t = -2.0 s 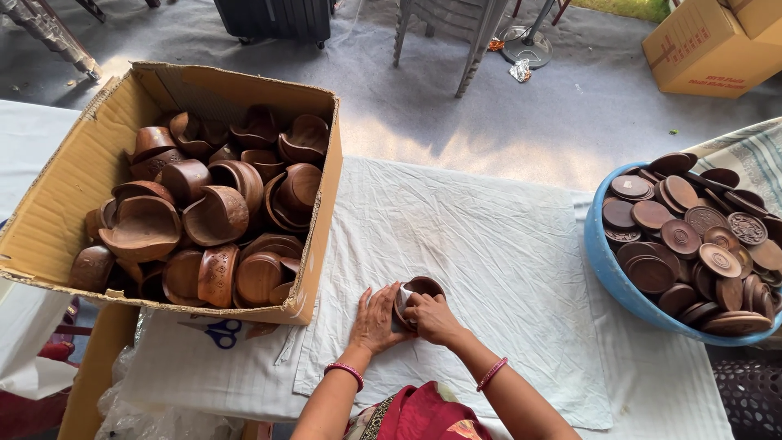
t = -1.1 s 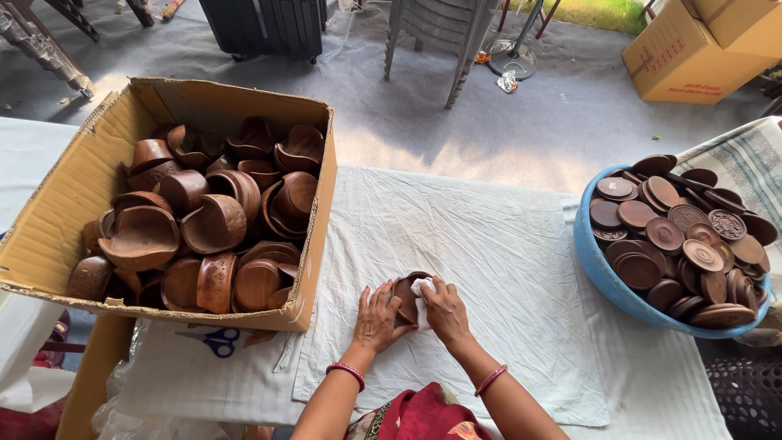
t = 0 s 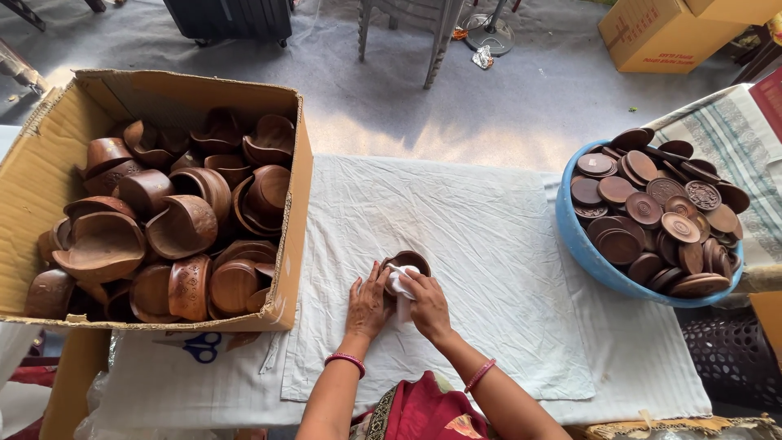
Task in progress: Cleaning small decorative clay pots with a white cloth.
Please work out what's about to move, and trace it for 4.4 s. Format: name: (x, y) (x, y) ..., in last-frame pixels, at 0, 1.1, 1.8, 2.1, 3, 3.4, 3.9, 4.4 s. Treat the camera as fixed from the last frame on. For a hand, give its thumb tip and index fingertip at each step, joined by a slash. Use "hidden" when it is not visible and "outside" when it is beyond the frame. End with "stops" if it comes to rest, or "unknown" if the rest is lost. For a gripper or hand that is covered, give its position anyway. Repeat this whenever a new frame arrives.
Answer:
white cleaning cloth: (401, 285) (395, 264) (413, 258) (426, 265) (416, 290) (393, 276) (399, 281) (395, 276)
right hand: (408, 298)/(400, 276) (406, 267)/(405, 267) (419, 258)/(407, 246) (424, 286)/(418, 269) (420, 292)/(419, 287) (400, 293)/(383, 276) (401, 284)/(406, 282) (406, 296)/(391, 285)

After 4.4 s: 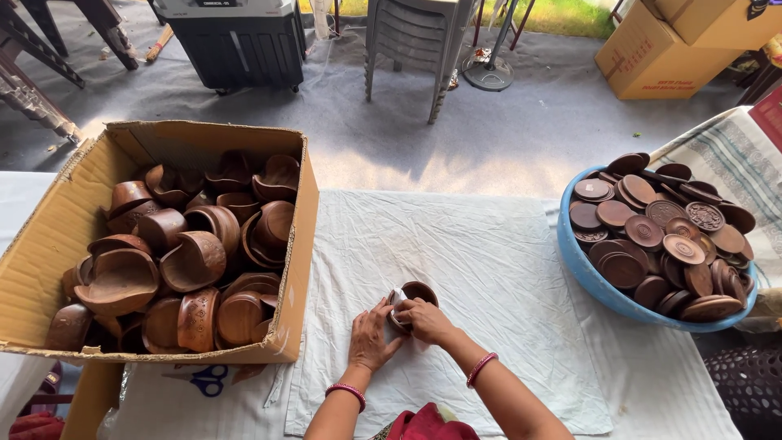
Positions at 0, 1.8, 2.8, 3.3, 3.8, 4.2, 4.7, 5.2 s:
small round brown pot: (417, 301) (403, 300) (408, 304) (391, 297) (411, 300) (391, 323) (403, 328) (416, 311)
white cleaning cloth: (398, 306) (399, 292) (419, 296) (431, 299) (433, 300) (399, 309) (398, 305) (391, 306)
left hand: (402, 340)/(391, 305) outside (411, 340)/(394, 321) (405, 317)/(394, 319) (401, 289)/(410, 287) (380, 310)/(398, 308) stops
right hand: (409, 326)/(395, 315) (405, 310)/(406, 308) (396, 321)/(409, 320) (431, 286)/(428, 278) (445, 292)/(444, 280) (396, 308)/(392, 292) (381, 328)/(383, 301) (378, 327)/(377, 302)

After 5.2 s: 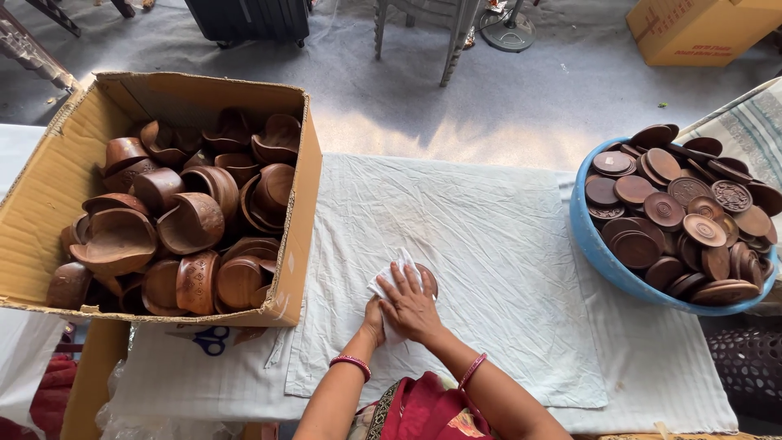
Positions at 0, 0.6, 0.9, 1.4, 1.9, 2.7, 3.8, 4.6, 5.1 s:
small round brown pot: (419, 286) (415, 289) (412, 290) (403, 292) (407, 290) (416, 288) (416, 283) (408, 289) (406, 289)
white cleaning cloth: (393, 281) (398, 286) (442, 271) (411, 261) (394, 276) (390, 286) (396, 286) (412, 282) (423, 284)
left hand: (382, 284)/(406, 284) (379, 281)/(401, 280) (373, 279)/(402, 278) (373, 278)/(401, 279) (376, 281)/(400, 280) (371, 283)/(404, 278) (366, 280)/(400, 279) (370, 279)/(401, 275) (385, 280)/(402, 276)
right hand: (380, 301)/(379, 276) (383, 283)/(387, 261) (445, 257)/(446, 245) (403, 282)/(406, 255) (386, 307)/(390, 270) (380, 321)/(382, 284) (393, 318)/(392, 288) (422, 299)/(408, 286) (434, 303)/(417, 289)

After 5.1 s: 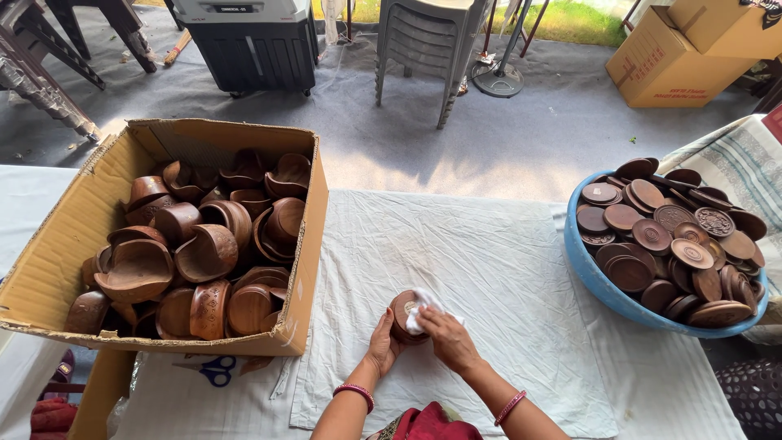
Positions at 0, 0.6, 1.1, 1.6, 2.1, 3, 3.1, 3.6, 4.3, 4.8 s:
white cleaning cloth: (424, 310) (404, 313) (408, 305) (423, 304) (417, 300) (421, 304) (410, 314) (409, 296) (406, 311) (399, 311)
left hand: (388, 307)/(404, 303) (387, 307)/(401, 303) (385, 307)/(401, 299) (386, 306)/(403, 302) (385, 306)/(403, 302) (375, 307)/(405, 308) stops
right hand: (435, 329)/(419, 315) (423, 330)/(405, 317) (419, 323)/(405, 308) (432, 326)/(417, 309) (417, 323)/(406, 305) (427, 326)/(416, 307) (427, 333)/(411, 315) (409, 317)/(400, 299) (422, 329)/(405, 312) (412, 328)/(398, 311)

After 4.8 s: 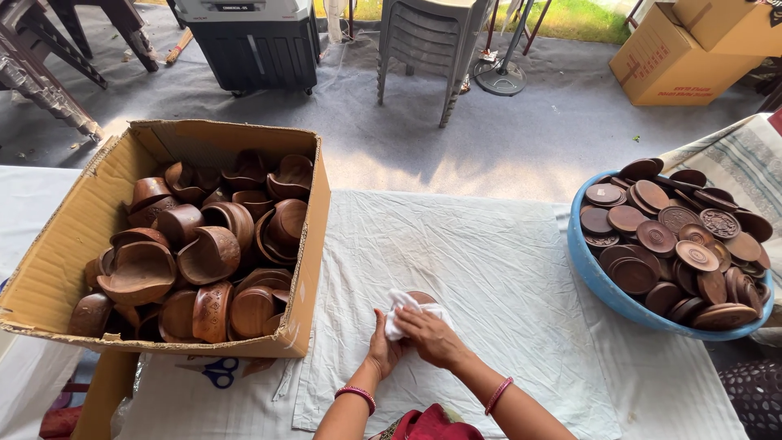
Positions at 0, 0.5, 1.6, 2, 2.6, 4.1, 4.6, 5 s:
small round brown pot: (414, 312) (409, 325) (430, 311) (433, 311) (423, 315) (412, 321) (408, 316) (418, 319)
white cleaning cloth: (402, 312) (421, 301) (424, 307) (425, 307) (427, 313) (421, 301) (420, 289) (432, 279)
left hand: (374, 308)/(406, 307) (379, 308)/(409, 310) (282, 343)/(299, 278) (202, 399)/(239, 348) unknown
right hand: (414, 328)/(401, 312) (406, 329)/(413, 302) (422, 341)/(413, 314) (422, 341)/(413, 315) (424, 348)/(415, 321) (416, 323)/(420, 299) (422, 306)/(420, 290) (432, 296)/(433, 275)

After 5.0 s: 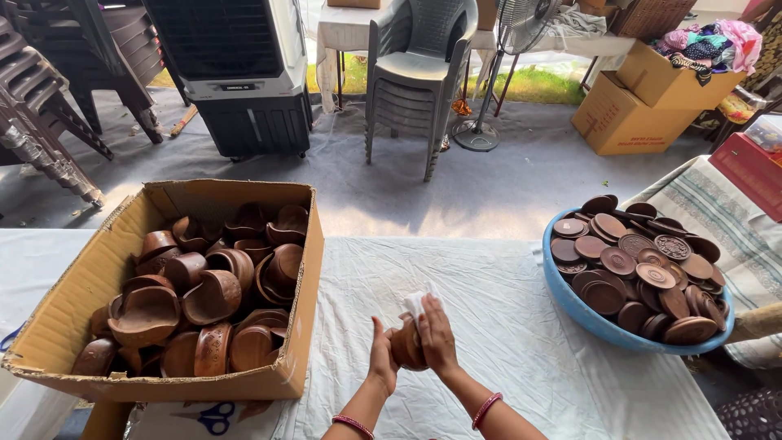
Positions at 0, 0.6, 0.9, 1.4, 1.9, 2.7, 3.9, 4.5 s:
small round brown pot: (409, 345) (400, 348) (399, 327) (411, 322) (418, 359) (410, 333) (400, 325) (399, 329)
white cleaning cloth: (419, 303) (404, 311) (405, 323) (412, 325) (421, 322) (431, 338) (406, 347) (419, 349)
left hand: (372, 318)/(408, 330) (366, 320)/(404, 323) (367, 317)/(402, 314) (367, 306)/(406, 306) (403, 325)/(417, 336) (384, 312)/(396, 330) (373, 316)/(386, 310) (380, 322)/(386, 315)
right hand: (420, 319)/(420, 299) (403, 334)/(406, 309) (409, 342)/(413, 316) (410, 356)/(405, 334) (429, 319)/(427, 310) (435, 321)/(433, 303) (410, 365)/(403, 351) (414, 355)/(412, 343)

